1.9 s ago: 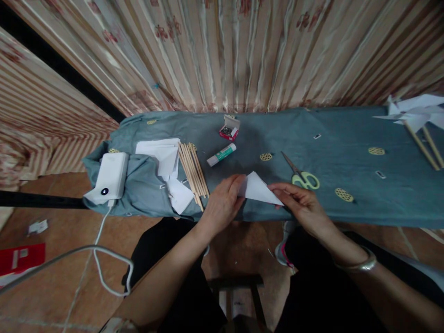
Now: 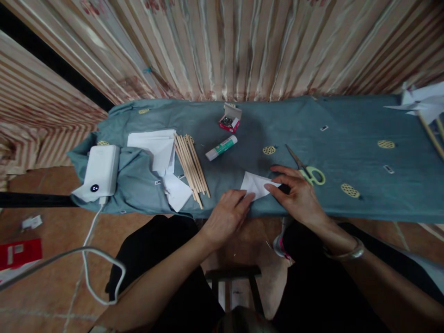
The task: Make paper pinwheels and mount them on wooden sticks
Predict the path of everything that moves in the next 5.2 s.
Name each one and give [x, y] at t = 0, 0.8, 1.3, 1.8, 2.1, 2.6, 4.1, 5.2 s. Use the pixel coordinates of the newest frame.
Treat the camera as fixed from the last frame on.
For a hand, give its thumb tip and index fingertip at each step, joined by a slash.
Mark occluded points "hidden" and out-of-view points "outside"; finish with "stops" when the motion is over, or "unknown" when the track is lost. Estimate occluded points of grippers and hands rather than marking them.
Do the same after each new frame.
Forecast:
left hand: [248, 208]/[256, 196] [243, 201]/[248, 193] [240, 204]/[248, 193] [239, 206]/[245, 197] [238, 206]/[245, 197] [238, 206]/[252, 194] [244, 208]/[245, 194] [222, 220]/[237, 207]
right hand: [266, 185]/[269, 187] [264, 180]/[266, 183] [267, 185]/[270, 188] [264, 185]/[267, 181] [263, 185]/[265, 182] [263, 186]/[265, 183] [263, 212]/[251, 204] [279, 195]/[276, 182]

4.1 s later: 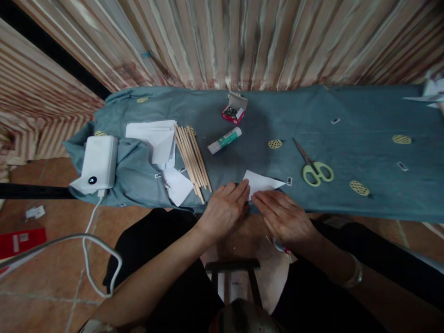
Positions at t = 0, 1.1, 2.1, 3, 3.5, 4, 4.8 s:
square white paper sheet: [259, 184] [258, 186] [260, 174] [264, 176] [263, 174] [241, 143] [233, 132]
green-handled scissors: [311, 165] [311, 165] [311, 165] [311, 165] [311, 164] [311, 163] [291, 164]
left hand: [247, 204]/[249, 190] [224, 216]/[240, 203] [233, 176]/[241, 175] [246, 177]/[245, 168] [251, 176]/[247, 181] [235, 149]/[233, 148] [230, 139]/[228, 140]
right hand: [267, 209]/[255, 199] [285, 191]/[282, 178] [293, 178]/[291, 170] [296, 169]/[290, 161] [284, 158]/[283, 153] [308, 165]/[308, 162] [296, 172]/[285, 162]

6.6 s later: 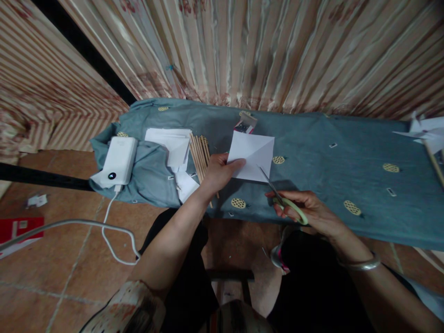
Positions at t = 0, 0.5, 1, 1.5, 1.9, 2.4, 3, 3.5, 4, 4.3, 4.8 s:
square white paper sheet: [250, 156] [251, 158] [253, 159] [254, 161] [254, 162] [255, 163] [255, 163] [248, 158] [276, 191] [283, 205] [294, 181]
green-handled scissors: [281, 198] [279, 197] [279, 196] [280, 196] [280, 197] [279, 197] [279, 197] [302, 195] [379, 160] [338, 183] [339, 185]
left hand: [246, 161]/[243, 165] [246, 162]/[244, 166] [248, 164]/[245, 167] [251, 166]/[248, 166] [251, 167]/[248, 168] [251, 169]/[249, 170] [251, 169]/[249, 170] [244, 164]/[241, 165] [266, 193]/[259, 197] [274, 207]/[266, 208] [277, 183]/[273, 183]
right hand: [278, 212]/[265, 198] [276, 210]/[265, 197] [276, 210]/[265, 197] [276, 208]/[264, 198] [277, 210]/[265, 198] [276, 209]/[265, 199] [276, 208]/[266, 200] [302, 208]/[288, 198] [360, 155]/[355, 158] [318, 196]/[316, 177] [304, 196]/[320, 181]

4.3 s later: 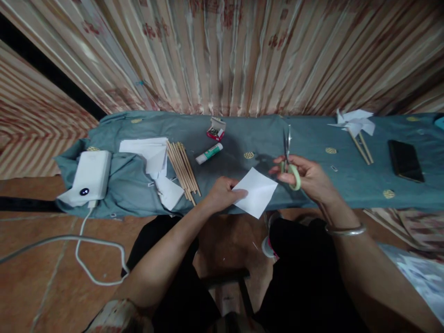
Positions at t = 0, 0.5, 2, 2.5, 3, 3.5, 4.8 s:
square white paper sheet: [255, 191] [257, 169] [223, 142] [227, 144] [226, 144] [228, 147] [231, 151]
green-handled scissors: [287, 165] [288, 165] [245, 186] stops
left hand: [247, 194]/[243, 198] [242, 171]/[243, 173] [227, 149]/[224, 147] [230, 151]/[224, 145] [230, 151]/[224, 146] [231, 157]/[227, 153] [234, 161]/[228, 157]
right hand: [276, 177]/[275, 164] [266, 179]/[277, 166] [238, 196]/[235, 194] [237, 196]/[236, 194] [237, 195]/[237, 193] [237, 196]/[238, 191] [238, 191]/[238, 191]

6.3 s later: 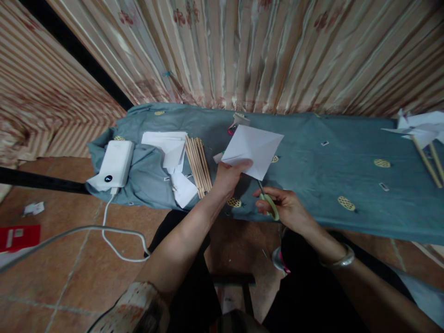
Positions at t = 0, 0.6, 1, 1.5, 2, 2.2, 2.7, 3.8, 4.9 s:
square white paper sheet: [253, 151] [252, 153] [265, 175] [267, 176] [256, 156] [245, 147] [247, 147] [249, 150] [251, 152]
green-handled scissors: [264, 194] [300, 172] [307, 167] [301, 171] [294, 174] [283, 188] [273, 193] stops
left hand: [254, 162]/[247, 157] [251, 162]/[246, 157] [259, 182]/[258, 180] [259, 179]/[254, 181] [249, 161]/[246, 161] [241, 152]/[237, 154] [242, 152]/[238, 154] [243, 154]/[240, 157] [245, 157]/[243, 157]
right hand: [253, 204]/[255, 200] [293, 172]/[283, 176] [295, 169]/[290, 169] [281, 180]/[289, 179] [289, 173]/[278, 177] [282, 193]/[268, 191] [266, 204]/[260, 200] stops

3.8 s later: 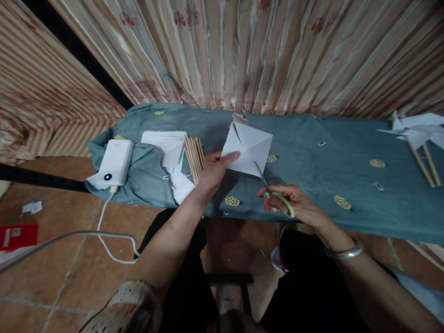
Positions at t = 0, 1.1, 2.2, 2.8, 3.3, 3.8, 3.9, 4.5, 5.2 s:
square white paper sheet: [247, 149] [248, 151] [251, 154] [248, 152] [257, 168] [261, 177] [259, 175] [263, 160] [259, 156]
green-handled scissors: [271, 191] [271, 191] [270, 190] [270, 193] [308, 166] [299, 170] [299, 171] [295, 169] [280, 175]
left hand: [241, 153]/[238, 156] [243, 156]/[241, 156] [245, 159]/[244, 159] [242, 156]/[240, 157] [250, 169]/[247, 171] [253, 175]/[247, 177] [251, 172]/[247, 172] [257, 163]/[256, 157] [258, 166]/[251, 169]
right hand: [262, 202]/[258, 198] [262, 202]/[259, 197] [262, 200]/[261, 196] [262, 205]/[260, 201] [289, 173]/[289, 167] [279, 181]/[284, 171] [277, 183]/[283, 173] [276, 176]/[284, 170] [262, 182]/[268, 183]

